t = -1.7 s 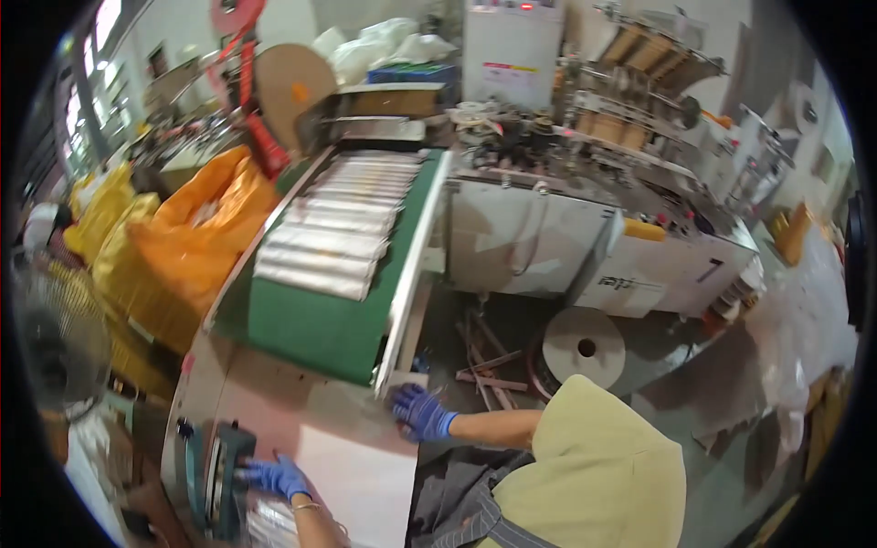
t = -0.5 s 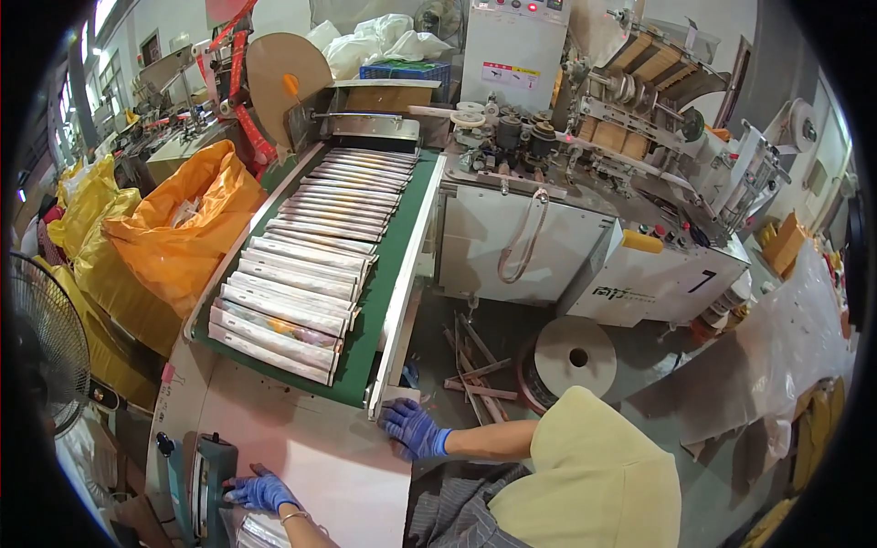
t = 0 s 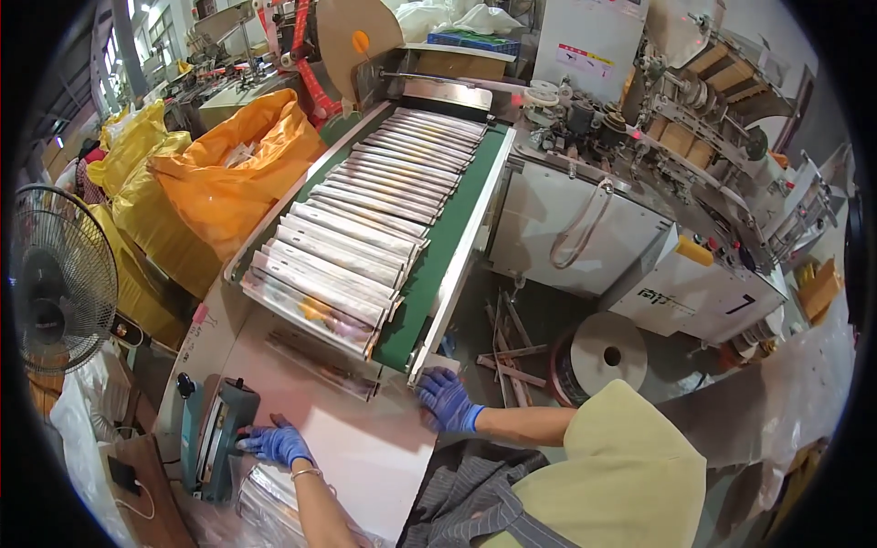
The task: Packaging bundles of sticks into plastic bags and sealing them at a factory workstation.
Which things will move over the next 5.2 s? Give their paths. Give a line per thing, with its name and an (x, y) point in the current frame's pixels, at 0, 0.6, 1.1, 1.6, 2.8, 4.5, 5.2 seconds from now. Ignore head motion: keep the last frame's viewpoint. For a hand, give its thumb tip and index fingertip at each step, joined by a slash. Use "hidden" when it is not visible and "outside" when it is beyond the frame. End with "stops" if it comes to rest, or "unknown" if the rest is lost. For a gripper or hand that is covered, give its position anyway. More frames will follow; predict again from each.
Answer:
bundle of paper-wrapped sticks: (373, 226) (373, 226) (353, 239) (322, 303) (279, 494) (408, 507) outside
small clear plastic bag: hidden (224, 529) (224, 529) (224, 529) (224, 529) (395, 504) (303, 492)
left hand: (272, 414)/(236, 429) (284, 414)/(254, 420) (320, 388)/(289, 391) (286, 381)/(272, 376) (341, 501)/(300, 477) (445, 523)/(439, 514) (332, 492)/(277, 464)
right hand: (430, 409)/(416, 389) (404, 461)/(372, 447) (425, 133)/(447, 118) (326, 241)/(334, 233) (326, 522)/(234, 463) (446, 448)/(442, 465) (333, 469)/(294, 462)

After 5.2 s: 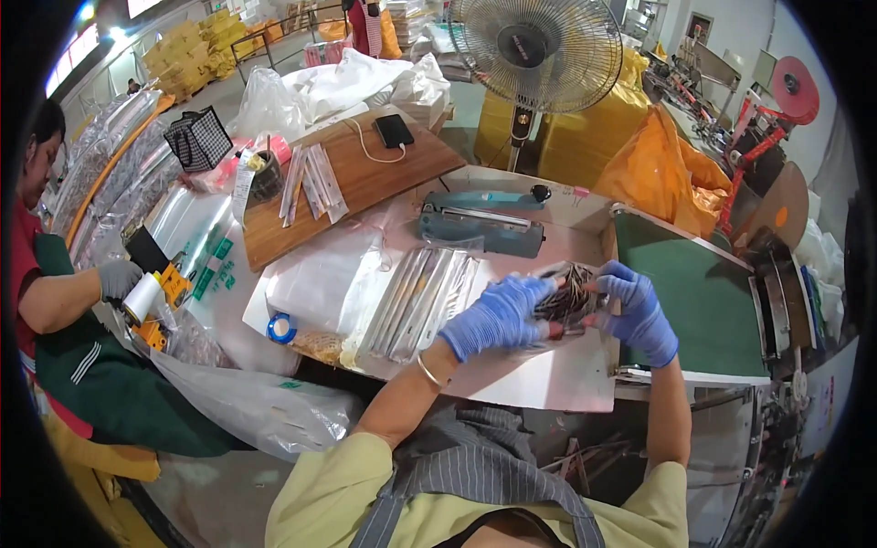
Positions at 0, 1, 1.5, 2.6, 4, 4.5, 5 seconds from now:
bundle of paper-wrapped sticks: (567, 297) (546, 274) (519, 295) (478, 274) (369, 302) (185, 376) (170, 359)
sealed pack of wrapped sticks: (422, 301) (422, 301) (422, 301) (422, 301) (390, 329) (199, 383) (182, 365)
small clear plastic bag: (565, 301) (549, 289) (520, 306) (479, 279) (414, 261) (209, 358) (189, 339)
teal heat sealer: (482, 222) (482, 222) (479, 215) (467, 211) hidden (480, 224) (480, 224)
large clear plastic sack: (267, 408) (267, 408) (267, 408) (267, 408) (267, 408) (323, 421) (284, 441)
left hand: (558, 324)/(562, 280) (546, 328)/(552, 270) (522, 281)/(521, 280) (477, 243)/(481, 250) (314, 361)/(294, 324) (236, 421)/(212, 395) (199, 416)/(197, 393)
right hand: (588, 321)/(596, 292) (555, 242)/(562, 234) (550, 189)/(551, 182) (530, 172)/(534, 174) (441, 355)/(457, 313) (217, 325)/(212, 325) (223, 401)/(210, 353)

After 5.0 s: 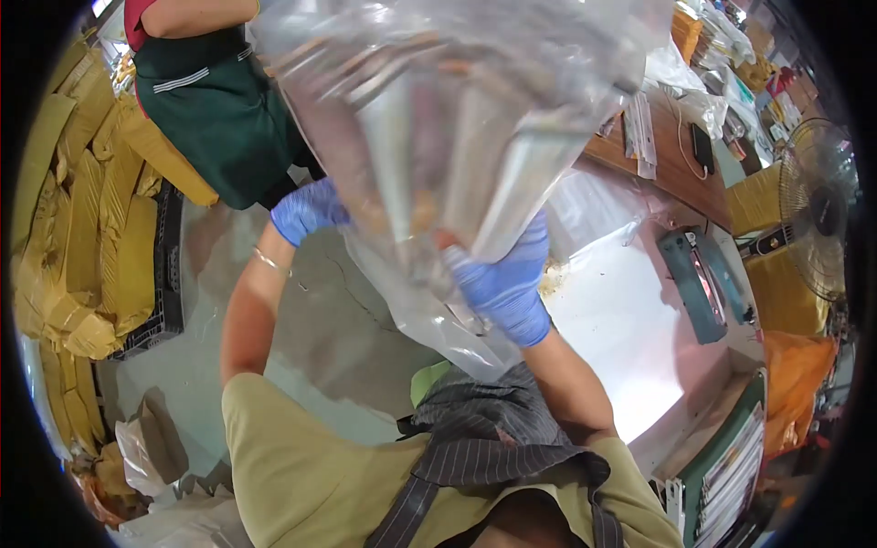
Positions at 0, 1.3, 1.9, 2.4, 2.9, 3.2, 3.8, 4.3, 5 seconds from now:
bundle of paper-wrapped sticks: (452, 144) (432, 244) (526, 246) (526, 246) (526, 246) hidden hidden hidden hidden
bundle of paper-wrapped sticks: (730, 479) (730, 479) (730, 479) (730, 479) (730, 479) (730, 479) (805, 452) (802, 437) (741, 401)
sealed pack of wrapped sticks: (459, 164) (427, 253) (525, 250) (525, 250) (525, 250) hidden hidden hidden hidden
small clear plastic bag: (452, 137) (426, 248) hidden hidden hidden hidden hidden hidden hidden
small clear plastic bag: hidden hidden (602, 204) (643, 218) (658, 230) (666, 258) (679, 280) stops
large clear plastic sack: (432, 308) (440, 239) (450, 249) stops
left hand: (349, 209)/(364, 184) (372, 207)/(400, 143) (600, 227)/(595, 221) (619, 209)/(608, 206) (635, 229)/(638, 220) (609, 241)/(635, 228) (670, 370)/(683, 344) (704, 366)/(702, 345) (694, 391)/(687, 342)
right hand: (452, 238)/(494, 180) (428, 272)/(443, 245) (604, 298)/(613, 289) (647, 255)/(642, 257) (645, 258)/(629, 270) (630, 265)/(664, 256) (740, 445)/(747, 448) (734, 401)/(735, 413) (695, 386)/(687, 392)

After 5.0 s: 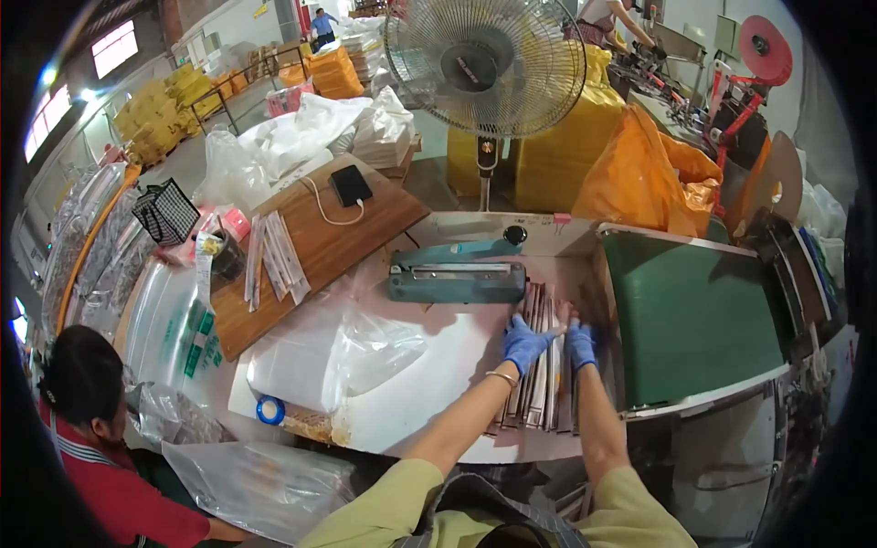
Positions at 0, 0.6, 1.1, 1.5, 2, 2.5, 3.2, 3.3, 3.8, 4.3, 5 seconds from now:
bundle of paper-wrapped sticks: (543, 359) (520, 400) (515, 362) (490, 457) (465, 466) (433, 462) (464, 385) (449, 348) (451, 357) (507, 347) (469, 347)
small clear plastic bag: (377, 349) (377, 349) (377, 349) (377, 349) (364, 359) (353, 369) (439, 414) (427, 370) (442, 359) (501, 338) (464, 348)
teal heat sealer: (456, 274) (456, 274) (456, 274) (456, 274) (456, 274) (456, 274) (456, 274) (456, 274) (456, 274) (424, 265) (455, 274)
left hand: (556, 330)/(505, 311) (540, 362)/(514, 337) (508, 424)/(474, 311) (463, 406)/(477, 395) (359, 367)/(354, 342) (373, 411)/(375, 396) (410, 403)/(407, 401) (380, 339)/(388, 331) (429, 320)/(441, 315) (497, 312)/(490, 308) (445, 400)/(437, 391)
right hand: (564, 310)/(570, 315) (543, 349)/(531, 347) (518, 419)/(550, 315) (472, 389)/(459, 384) (448, 394)/(439, 399) (399, 378)/(397, 347) (512, 429)/(508, 416) (524, 369)/(529, 368) (475, 329)/(468, 310) (471, 193)/(474, 190) (522, 239)/(522, 236)

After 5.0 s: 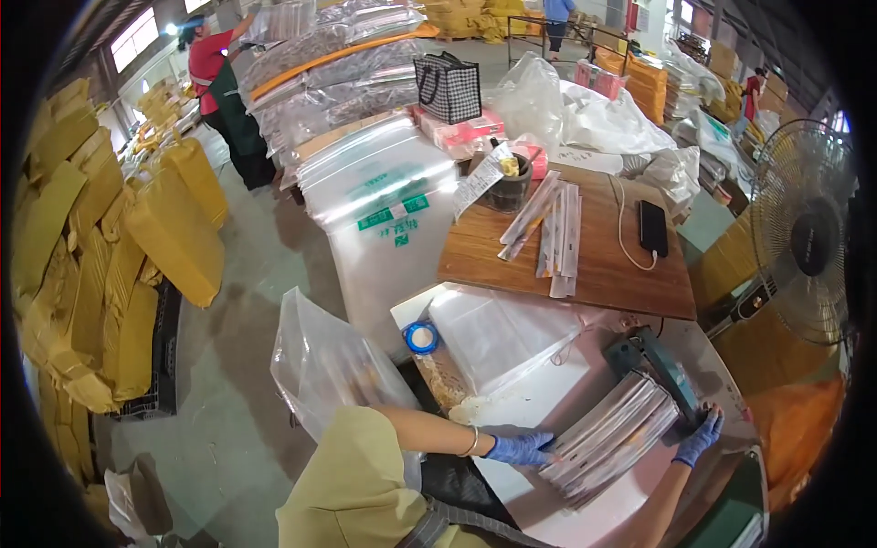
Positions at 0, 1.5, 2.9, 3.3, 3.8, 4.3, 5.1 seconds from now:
bundle of paper-wrapped sticks: (610, 438) (556, 410) stops
bundle of paper-wrapped sticks: hidden hidden (697, 547) (703, 527) (663, 498) (667, 492) (701, 513)
small clear plastic bag: (610, 438) (556, 410) stops
small clear plastic bag: hidden (510, 329) (548, 351) stops
left hand: (557, 459)/(556, 443) (530, 343)/(529, 320) (635, 473)/(653, 451) (657, 461)/(660, 449) (678, 481)/(671, 439) (626, 481)/(646, 446) (625, 518)/(679, 455)
right hand: (718, 407)/(720, 403) (542, 396)/(544, 395) unknown

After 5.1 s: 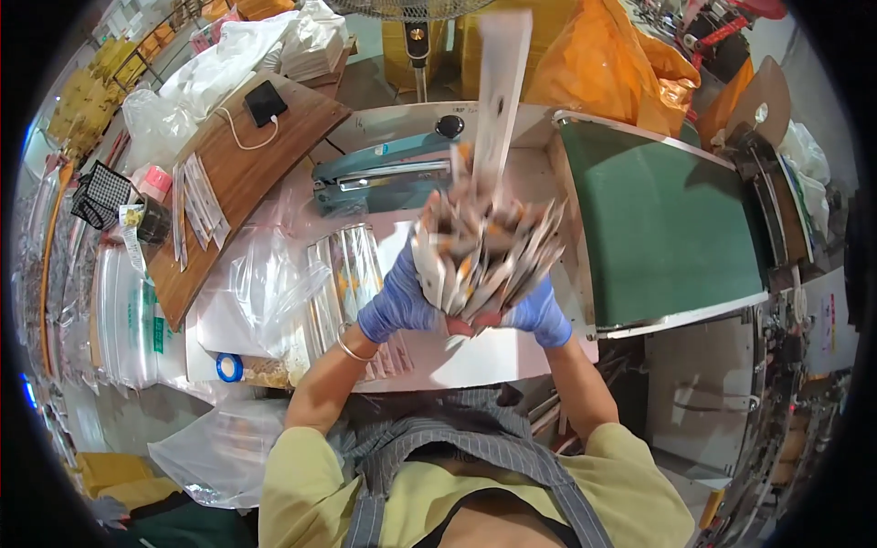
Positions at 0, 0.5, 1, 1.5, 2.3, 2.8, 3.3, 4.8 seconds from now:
bundle of paper-wrapped sticks: (482, 253) (475, 294) (469, 269) (440, 252) (340, 446) (312, 440) (424, 402) (366, 244)
small clear plastic bag: (274, 285) (274, 285) (274, 285) (274, 285) (273, 282) (289, 302) (450, 366) (395, 257)
left hand: (469, 311)/(446, 214) (478, 349)/(458, 224) (482, 316)/(453, 201) (467, 302)/(450, 206) (273, 314)/(270, 300) (349, 354)/(365, 339) (413, 422)/(408, 406) (377, 222)/(380, 229)
right hand: (483, 316)/(509, 218) (486, 352)/(548, 220) (476, 321)/(498, 202) (455, 307)/(470, 201) (359, 325)/(350, 330) (310, 329)/(299, 267) (494, 403)/(479, 393) (450, 134)/(447, 137)

